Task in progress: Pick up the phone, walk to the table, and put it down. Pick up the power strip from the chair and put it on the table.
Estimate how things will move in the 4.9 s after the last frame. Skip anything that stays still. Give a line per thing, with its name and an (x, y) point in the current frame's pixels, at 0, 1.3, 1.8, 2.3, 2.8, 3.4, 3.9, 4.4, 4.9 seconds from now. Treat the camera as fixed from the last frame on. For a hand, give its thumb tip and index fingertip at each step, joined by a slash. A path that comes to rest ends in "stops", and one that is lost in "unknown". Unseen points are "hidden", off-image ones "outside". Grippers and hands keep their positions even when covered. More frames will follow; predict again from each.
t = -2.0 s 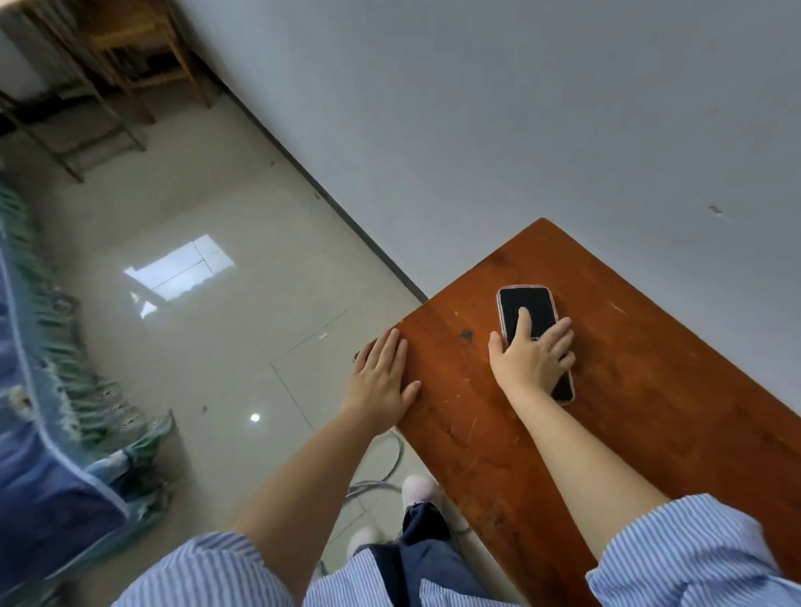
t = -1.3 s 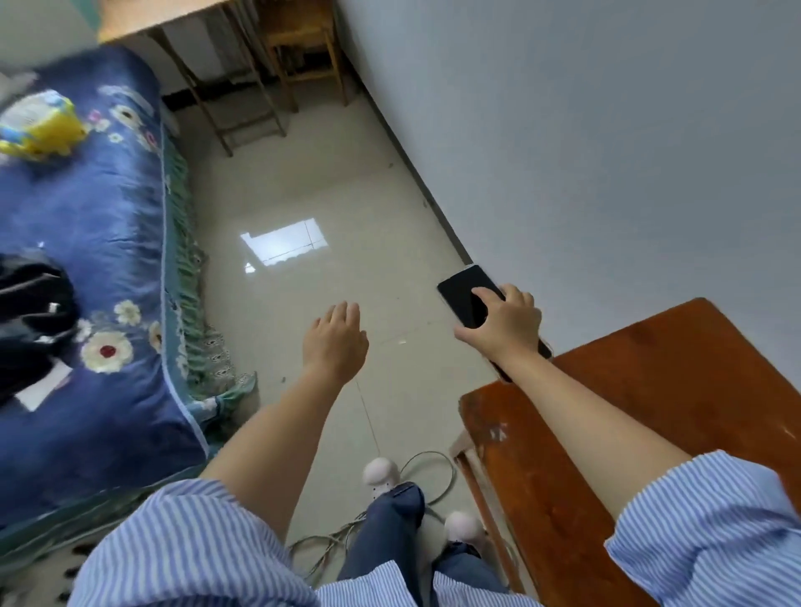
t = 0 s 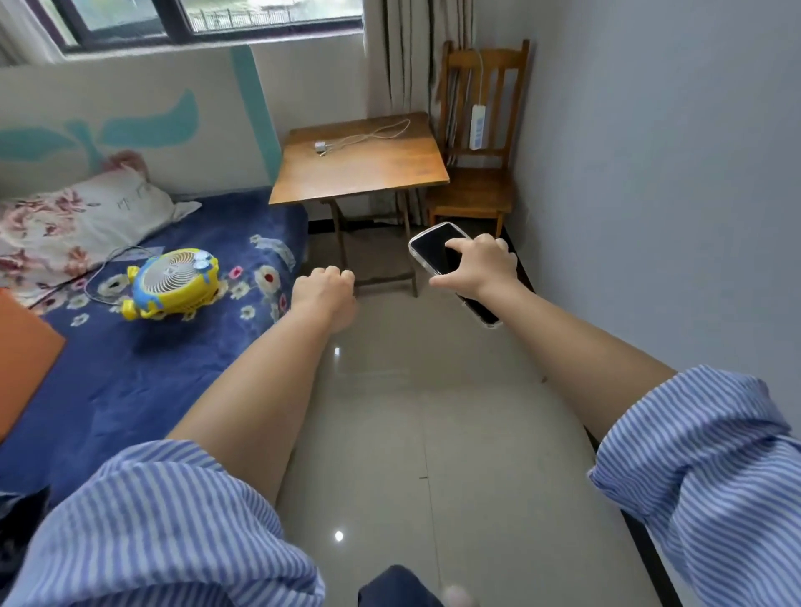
black smartphone in clear case: (457, 272) (377, 119) (336, 147) (297, 180) stops
left hand: (350, 291)/(341, 280) (325, 142)/(322, 143) (297, 168)/(294, 171) (292, 197)/(281, 194) (293, 167)/(286, 165) (390, 90)/(390, 82) (465, 63)/(464, 59) (476, 64)/(474, 68) (480, 71)/(478, 77)
right hand: (432, 278)/(444, 244) (364, 118)/(370, 110) (324, 148)/(327, 143) (288, 181)/(284, 176) (310, 150)/(307, 146) (431, 78)/(433, 74) (501, 54)/(503, 50) (502, 49)/(500, 45) (504, 59)/(500, 53)

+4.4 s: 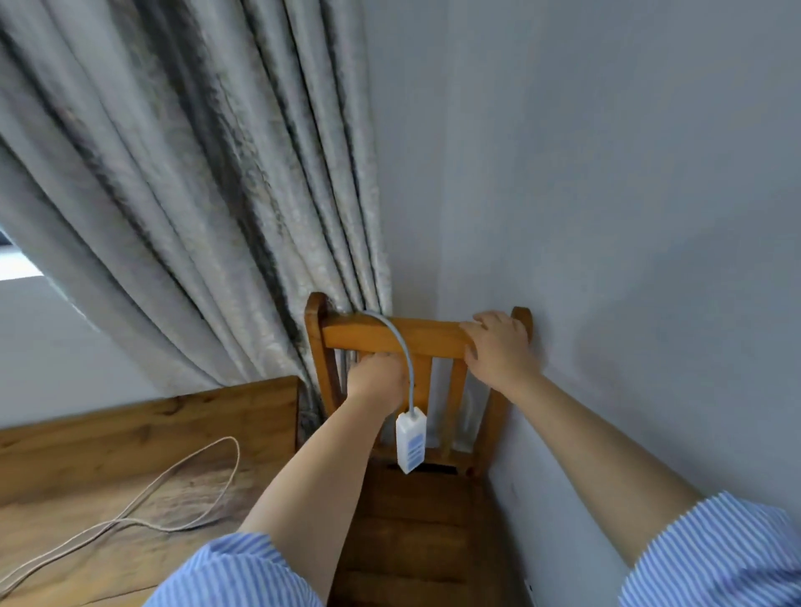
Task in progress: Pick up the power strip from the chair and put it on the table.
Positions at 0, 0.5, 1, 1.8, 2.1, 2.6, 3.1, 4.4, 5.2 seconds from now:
white power strip: (411, 441) (411, 435) (355, 419) (287, 475) (226, 591) outside outside outside (151, 453)
left hand: (395, 369)/(392, 369) (410, 358)/(406, 367) (324, 301)/(331, 317) (242, 352)/(249, 366) (176, 459)/(187, 475) outside outside outside (121, 469)/(142, 431)
right hand: (469, 344)/(461, 321) (471, 342)/(459, 316) (434, 326)/(426, 327) (428, 334)/(420, 327) (341, 388)/(330, 389) (105, 592)/(80, 539) outside/(72, 604) outside (237, 420)/(241, 419)

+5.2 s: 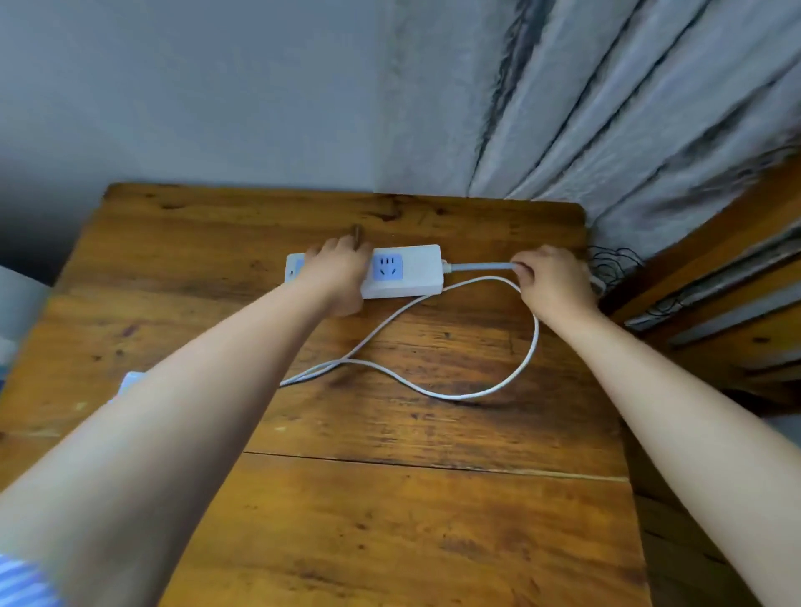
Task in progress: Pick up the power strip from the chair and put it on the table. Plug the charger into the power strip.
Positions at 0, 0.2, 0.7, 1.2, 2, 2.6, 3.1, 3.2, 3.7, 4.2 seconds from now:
white power strip: (365, 273) (361, 268) (359, 308) (365, 367) stops
white charger adapter: (131, 382) (131, 382) (131, 382) (131, 382) (146, 396) (187, 388) (392, 362) (399, 371) (343, 372) hidden
white charging cable: (394, 373) (394, 373) (410, 413) (402, 477) (437, 399) (448, 410) (527, 460) (536, 447) (500, 434) (471, 419)
left hand: (346, 289)/(364, 239) (339, 285)/(364, 228) (340, 322)/(360, 281) (349, 392)/(355, 326) (137, 493)/(107, 456) (136, 490)/(106, 453) (285, 396)/(254, 355) (294, 398)/(256, 361) (291, 400)/(262, 361) (292, 400)/(272, 358)
right hand: (519, 261)/(512, 259) (511, 267)/(512, 257) (544, 382)/(524, 379) (524, 424)/(522, 411) (140, 401)/(145, 368) (184, 395)/(198, 357) (393, 363)/(393, 323) (404, 370)/(396, 333) (353, 368)/(352, 351) (348, 371)/(349, 364)

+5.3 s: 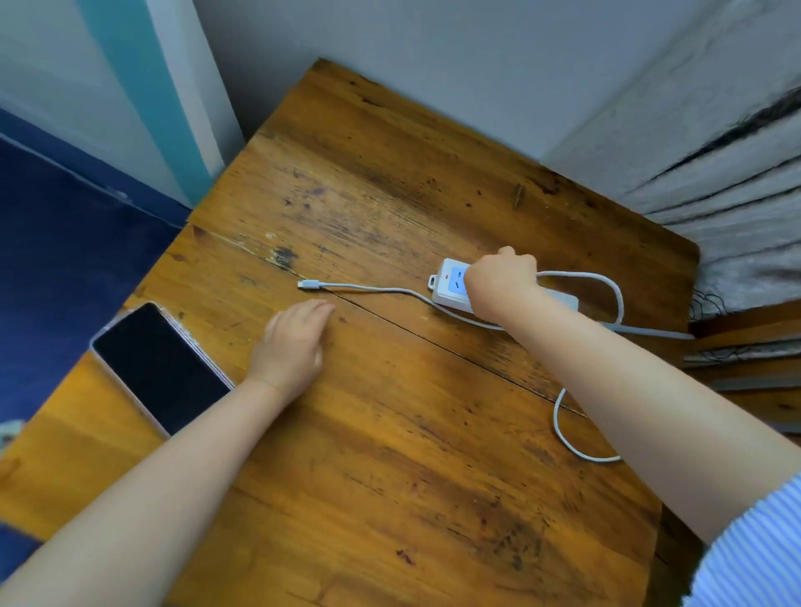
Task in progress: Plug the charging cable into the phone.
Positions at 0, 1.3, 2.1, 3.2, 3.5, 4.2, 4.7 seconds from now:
black smartphone in clear case: (163, 369) (279, 496) (307, 515) (301, 529) (293, 530) (219, 409) (229, 373)
white charging cable: (561, 398) (613, 486) (612, 502) (602, 489) (595, 491) (573, 416) (573, 401)
left hand: (309, 333)/(327, 302) (287, 542)/(330, 428) (309, 560)/(362, 448) (305, 568)/(357, 461) (296, 569)/(352, 464) (228, 450)/(285, 360) (242, 403)/(296, 332)
right hand: (485, 299)/(479, 279) (397, 522)/(387, 498) (402, 534)/(392, 513) (388, 554)/(381, 535) (379, 562)/(373, 546) (392, 482)/(381, 448) (388, 482)/(383, 441)

